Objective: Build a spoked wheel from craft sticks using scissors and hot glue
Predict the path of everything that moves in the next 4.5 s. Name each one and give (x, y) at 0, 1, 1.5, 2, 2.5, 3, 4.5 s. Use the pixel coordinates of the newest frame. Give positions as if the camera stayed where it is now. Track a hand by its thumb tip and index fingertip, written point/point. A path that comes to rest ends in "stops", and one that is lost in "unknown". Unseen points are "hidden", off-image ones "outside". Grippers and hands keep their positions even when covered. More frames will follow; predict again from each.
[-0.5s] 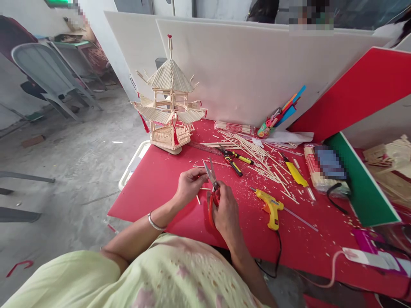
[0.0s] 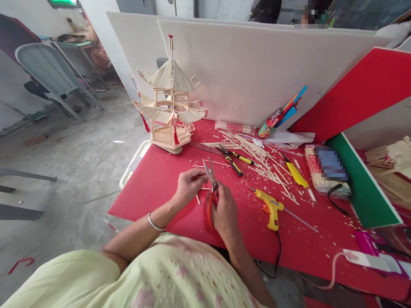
right hand: (211, 195)/(215, 181) (211, 196)/(213, 183) (210, 195)/(214, 183) (213, 196)/(213, 184) (213, 196)/(214, 184) (218, 198)/(216, 188) (220, 196)/(221, 184)

